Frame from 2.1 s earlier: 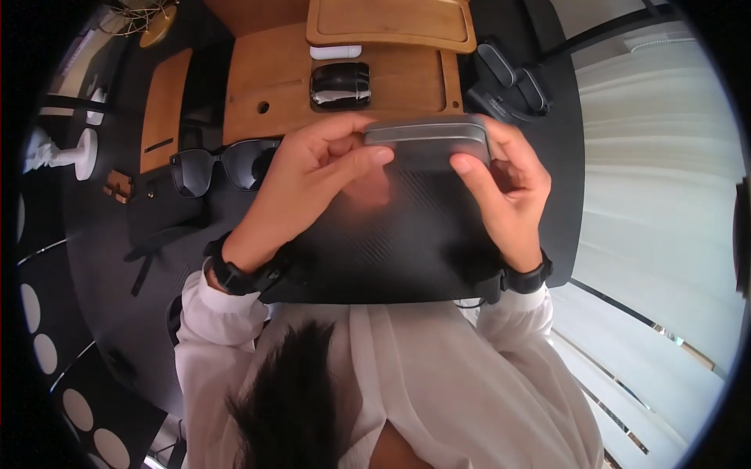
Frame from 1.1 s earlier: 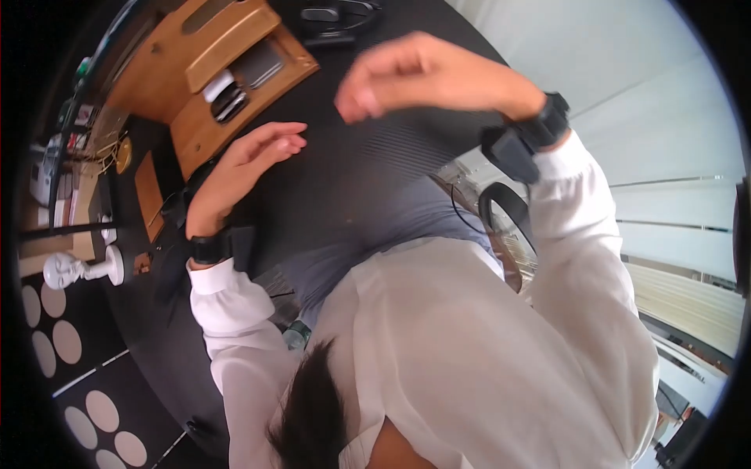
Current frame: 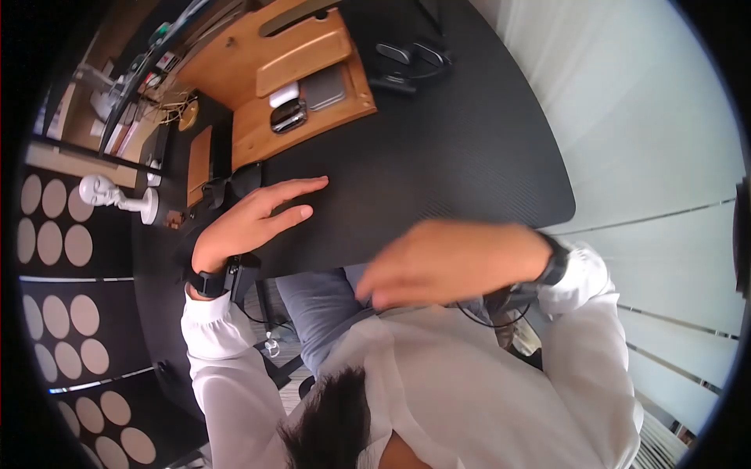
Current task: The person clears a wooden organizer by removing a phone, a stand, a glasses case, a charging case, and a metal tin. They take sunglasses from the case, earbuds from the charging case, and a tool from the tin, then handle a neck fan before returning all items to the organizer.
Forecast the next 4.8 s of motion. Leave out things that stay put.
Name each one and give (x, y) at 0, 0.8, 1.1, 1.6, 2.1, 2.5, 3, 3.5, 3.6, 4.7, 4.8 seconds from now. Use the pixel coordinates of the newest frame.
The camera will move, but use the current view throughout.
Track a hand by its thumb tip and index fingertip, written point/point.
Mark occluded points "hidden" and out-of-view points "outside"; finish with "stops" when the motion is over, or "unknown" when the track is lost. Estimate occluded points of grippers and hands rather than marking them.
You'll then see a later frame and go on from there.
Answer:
black sunglasses: (231, 188) (231, 188) (210, 199) (217, 142) (307, 135) (333, 116) (226, 99) (204, 53) (203, 49) hidden hidden
black leather glasses case: (187, 244) (187, 244) (187, 244) (187, 244) (187, 244) (187, 244) (155, 185) (164, 98) (167, 86) (180, 71) (178, 69)
left hand: (310, 211)/(326, 183) (248, 212)/(253, 172) (221, 208)/(216, 176) (213, 167)/(201, 136) (302, 168)/(288, 120) (185, 210)/(179, 192) (172, 207)/(143, 172) (173, 96)/(174, 88) (183, 88)/(174, 81) (202, 76)/(182, 66) (196, 77)/(178, 63)
right hand: (381, 305)/(372, 291) (386, 91)/(393, 65) (383, 89)/(391, 63) (384, 90)/(390, 65) (309, 151)/(289, 105) (332, 124)/(327, 129) (202, 86)/(214, 118) (198, 80)/(228, 67) (197, 89)/(221, 73) (215, 76)/(217, 60) (225, 69)/(220, 52)

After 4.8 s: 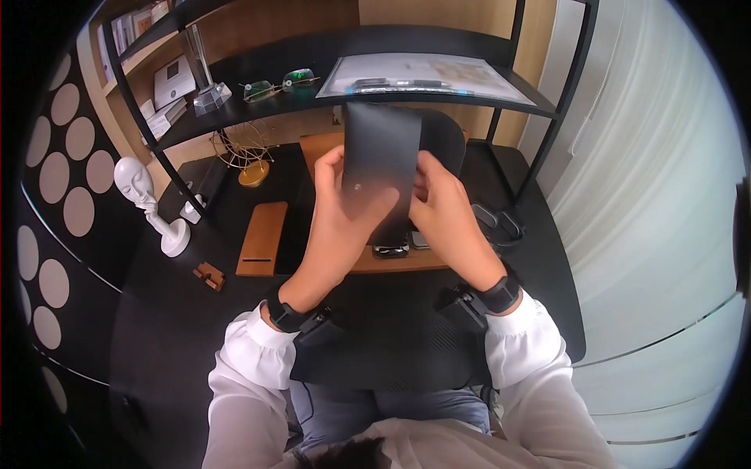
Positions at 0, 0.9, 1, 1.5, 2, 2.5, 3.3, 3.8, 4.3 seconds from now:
black leather glasses case: (381, 170) (350, 171) (353, 168) (386, 174) (399, 184) (406, 189) (380, 190) (421, 200) (402, 195)
left hand: (391, 190)/(357, 150) (357, 172)/(336, 135) (359, 171)/(340, 136) (387, 201)/(366, 140) (404, 219)/(379, 148) (395, 206)/(388, 157) (358, 167)/(348, 132) (340, 165)/(335, 137) (371, 188)/(375, 179)
right hand: (401, 192)/(403, 173) (379, 185)/(375, 126) (388, 187)/(383, 124) (419, 229)/(409, 202) (396, 205)/(409, 200) (400, 208)/(423, 188) (400, 207)/(417, 146) (441, 223)/(423, 176) (423, 211)/(411, 184)

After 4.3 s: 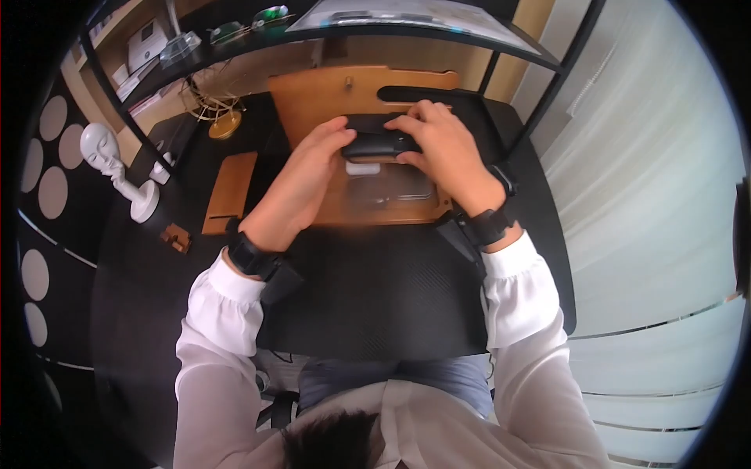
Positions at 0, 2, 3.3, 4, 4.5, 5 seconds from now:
slotted wooden phone stand panel: (230, 192) hidden (305, 152) (324, 144) stops
small notched wooden bracket: (176, 237) (176, 237) (176, 237) (177, 242) (297, 198) (313, 190)

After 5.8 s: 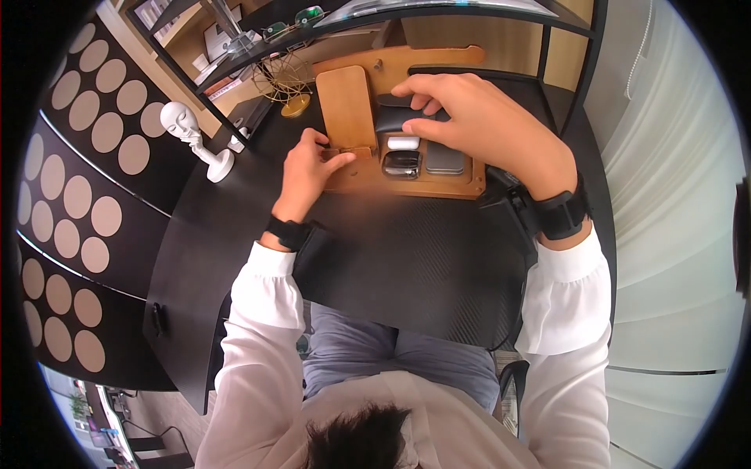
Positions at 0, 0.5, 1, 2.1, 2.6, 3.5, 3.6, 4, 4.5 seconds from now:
black smartphone: (319, 159) (319, 159) (307, 159) (332, 107) (340, 104) stops
dark neck fan: (499, 190) (499, 190) (499, 190) (499, 190) (507, 172) (431, 60) (450, 71) (459, 86) (459, 86)
left hand: (353, 157)/(323, 145) (309, 201)/(321, 131) (304, 170)/(318, 119) (323, 83)/(331, 54) (309, 103)/(335, 106) (338, 129)/(352, 118) stops
right hand: (413, 124)/(407, 91) (416, 126)/(411, 96) (424, 128)/(421, 101) (433, 114)/(431, 79) (510, 171)/(523, 151) (466, 80)/(467, 71) (471, 100)/(473, 91) (520, 111)/(504, 120) (504, 119)/(469, 127)

